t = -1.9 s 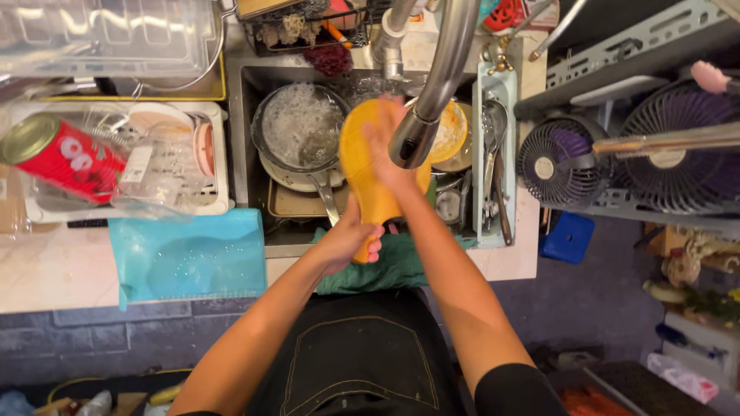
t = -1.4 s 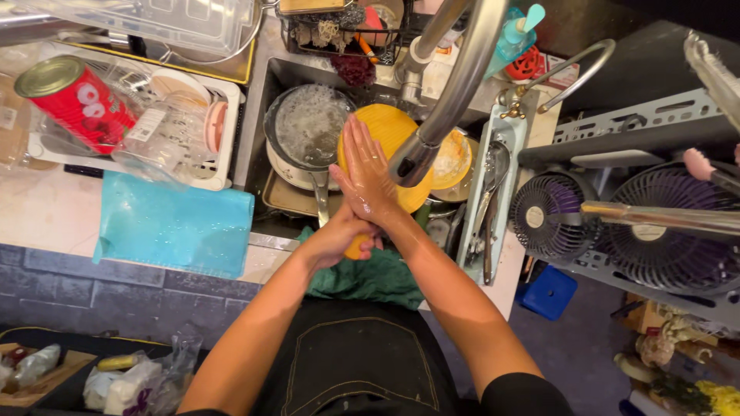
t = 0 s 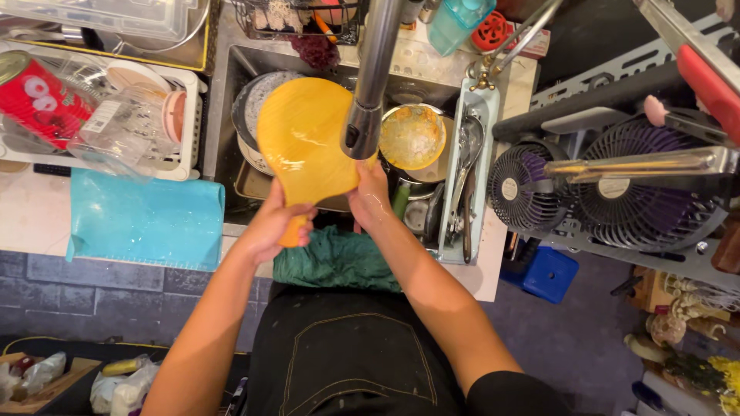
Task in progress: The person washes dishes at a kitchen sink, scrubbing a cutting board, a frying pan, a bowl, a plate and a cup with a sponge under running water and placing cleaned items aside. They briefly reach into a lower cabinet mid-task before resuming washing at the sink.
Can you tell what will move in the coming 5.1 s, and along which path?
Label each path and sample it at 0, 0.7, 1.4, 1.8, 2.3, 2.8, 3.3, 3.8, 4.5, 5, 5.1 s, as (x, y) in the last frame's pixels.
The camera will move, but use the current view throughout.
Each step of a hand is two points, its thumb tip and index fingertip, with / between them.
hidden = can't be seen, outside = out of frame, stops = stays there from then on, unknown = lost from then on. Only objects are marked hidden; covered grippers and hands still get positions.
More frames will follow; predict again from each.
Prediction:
round wooden cutting board with handle: (310, 139) (341, 172) (411, 160) (423, 162) (365, 161) (360, 165) (348, 164) (354, 170) (352, 193) (353, 177) (343, 180)
left hand: (311, 207)/(303, 176) (328, 210)/(325, 180) (412, 154)/(419, 120) (372, 157)/(352, 156) (318, 203)/(327, 190) (315, 215)/(318, 199) (311, 222)/(321, 196) (315, 227)/(321, 208) (289, 228)/(299, 204) (319, 231)/(318, 201) (320, 242)/(337, 222)
right hand: (359, 157)/(353, 148) (394, 106)/(369, 118) (423, 185)/(452, 171) (453, 189)/(470, 173) (391, 163)/(398, 137) (329, 149)/(336, 121) (358, 167)/(389, 142) (336, 149)/(363, 120) (387, 160)/(384, 156) (397, 137)/(375, 122) (380, 121)/(365, 110)

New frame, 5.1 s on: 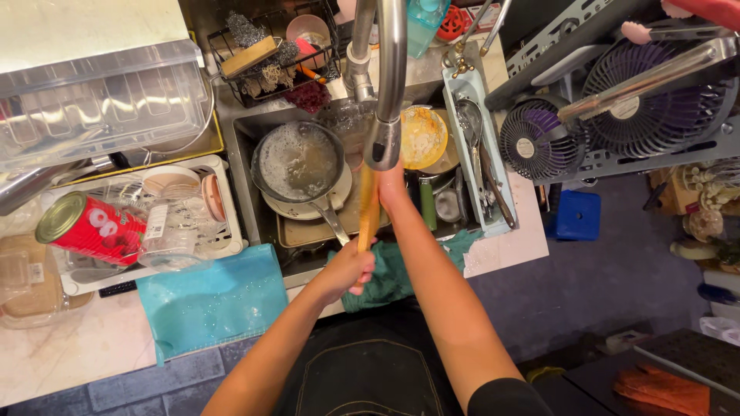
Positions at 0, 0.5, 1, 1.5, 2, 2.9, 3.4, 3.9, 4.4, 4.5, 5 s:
round wooden cutting board with handle: (369, 199) (382, 177) (372, 183) (325, 180) (322, 212) (301, 210) (318, 217) (298, 287) (298, 379) (315, 395) outside
left hand: (371, 262)/(376, 239) (381, 246)/(377, 252) (364, 257)/(388, 242) (337, 253)/(355, 240) (355, 283)/(369, 262) (378, 277)/(380, 271) (374, 275)/(372, 278) (349, 366)/(312, 356) outside outside outside
right hand: (382, 134)/(363, 131) (338, 164)/(354, 124) (357, 153)/(368, 143) (355, 155)/(357, 149) (363, 104)/(360, 86) (413, 196)/(392, 186) (448, 216)/(421, 203) (370, 350)/(346, 331) (314, 377)/(318, 369) (317, 387)/(318, 379) (310, 412)/(310, 408)

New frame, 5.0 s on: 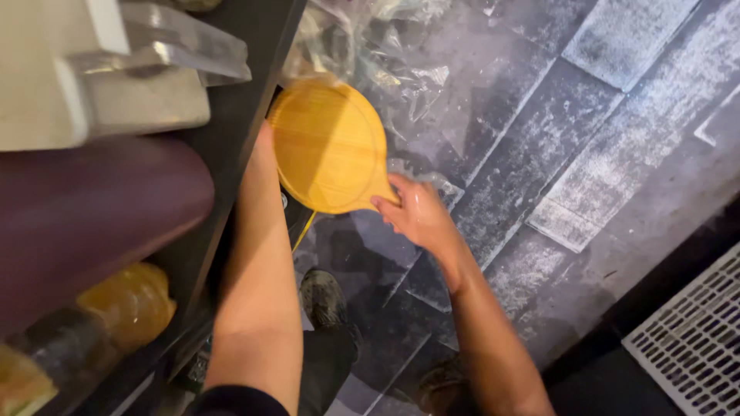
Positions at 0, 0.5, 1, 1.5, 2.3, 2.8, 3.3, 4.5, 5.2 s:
round wooden cutting board with handle: (327, 146) (286, 111) (255, 106) stops
left hand: (227, 66)/(233, 55) (199, 70)/(205, 50) (228, 131)/(207, 129) outside unknown
right hand: (366, 196)/(369, 187) (257, 112)/(261, 99) (389, 219)/(382, 190) outside unknown

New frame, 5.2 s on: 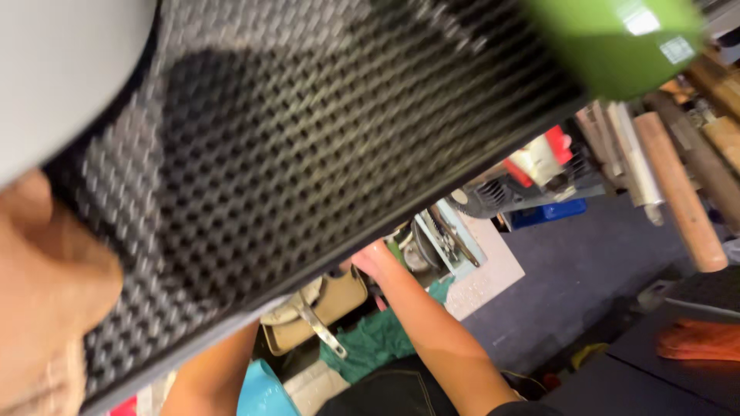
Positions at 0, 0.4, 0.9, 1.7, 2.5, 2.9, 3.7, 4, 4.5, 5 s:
yellow frying pan with dark interior: (287, 303) (287, 303) (287, 303) (287, 303) (287, 303) (287, 303) (287, 303) (287, 303) (255, 276) (268, 289)
dark red mesh scrubber: hidden (337, 288) (358, 280) hidden (369, 261) (370, 257) (370, 250) (370, 247) (391, 255) (400, 262)
left hand: (266, 201)/(259, 188) (267, 183)/(260, 171) (298, 188)/(292, 176) (358, 249)/(350, 230) (320, 252)/(341, 235) (339, 255)/(349, 243) (358, 253)/(348, 236) (379, 271)/(362, 251) (303, 271)/(309, 275) (315, 318)/(311, 316)
right hand: (344, 205)/(338, 211) (339, 255)/(320, 258) (365, 259)/(350, 254) (366, 253)/(350, 250) (359, 238)/(354, 247) (354, 257)/(338, 251) (356, 261)/(337, 253) (364, 229)/(346, 228) (379, 238)/(374, 239) (391, 246)/(385, 248)

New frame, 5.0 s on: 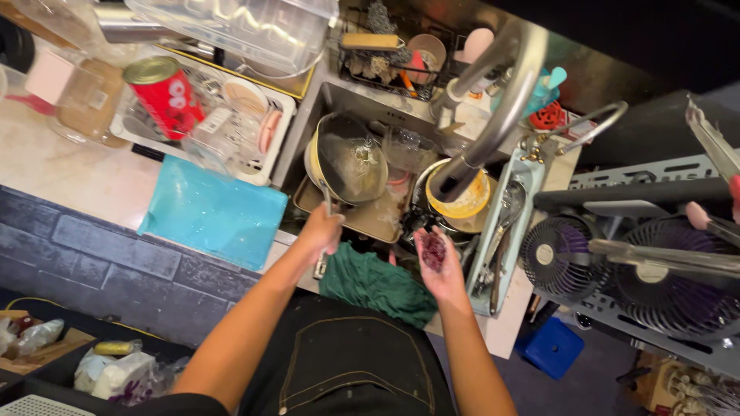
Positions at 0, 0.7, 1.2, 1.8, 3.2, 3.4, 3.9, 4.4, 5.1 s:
yellow frying pan with dark interior: (349, 158) (348, 155) (380, 194) (396, 176) (400, 164) (393, 163) (385, 164) (377, 182) (352, 175)
dark red mesh scrubber: (434, 251) (423, 228) (450, 125) (474, 178) (375, 265) (380, 255) (382, 260) (435, 221) (458, 142)
steel gooseneck faucet spout: (509, 104) (509, 104) (509, 104) (509, 104) (509, 104) (509, 104) (509, 104) (509, 104) (490, 129)
left hand: (343, 216)/(341, 212) (329, 233)/(322, 209) (342, 273)/(338, 241) (333, 241)/(350, 199) (342, 223)/(360, 184) (335, 223)/(352, 184) (327, 228)/(345, 189) (315, 246)/(333, 208) (299, 256)/(306, 216)
right hand: (442, 234)/(435, 230) (438, 221)/(434, 207) (443, 128)/(452, 106) (476, 156)/(471, 144) (380, 246)/(422, 200) (385, 242)/(428, 200) (389, 246)/(419, 201) (442, 200)/(434, 186) (472, 125)/(458, 128)

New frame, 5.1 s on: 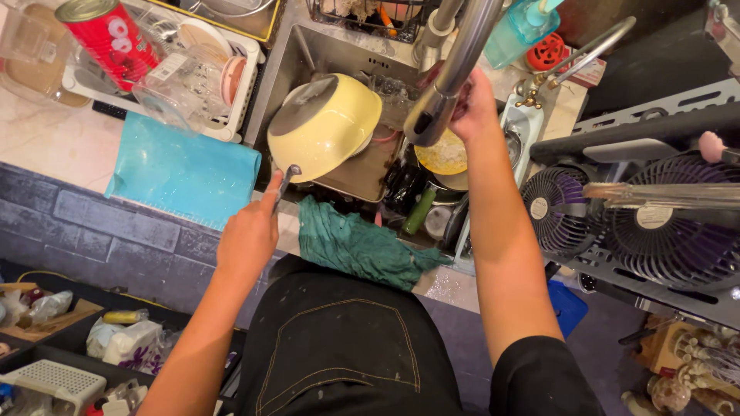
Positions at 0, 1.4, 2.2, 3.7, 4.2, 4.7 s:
yellow frying pan with dark interior: (324, 125) (338, 164) (347, 181) (361, 174) (342, 172) (360, 184)
dark red mesh scrubber: (445, 87) (310, 203) (376, 168) (332, 172) (346, 184) (389, 139)
steel gooseneck faucet spout: (465, 49) (491, 82) stops
left hand: (272, 214)/(276, 171) (267, 238)/(285, 222) (272, 246)/(293, 227) (293, 242)/(308, 222) (274, 235)/(296, 216) (286, 246)/(310, 220)
right hand: (460, 65)/(444, 70) (319, 200)/(317, 181) (362, 181)/(369, 175) (338, 158)/(338, 152) (347, 178)/(345, 183) (377, 152)/(393, 138)

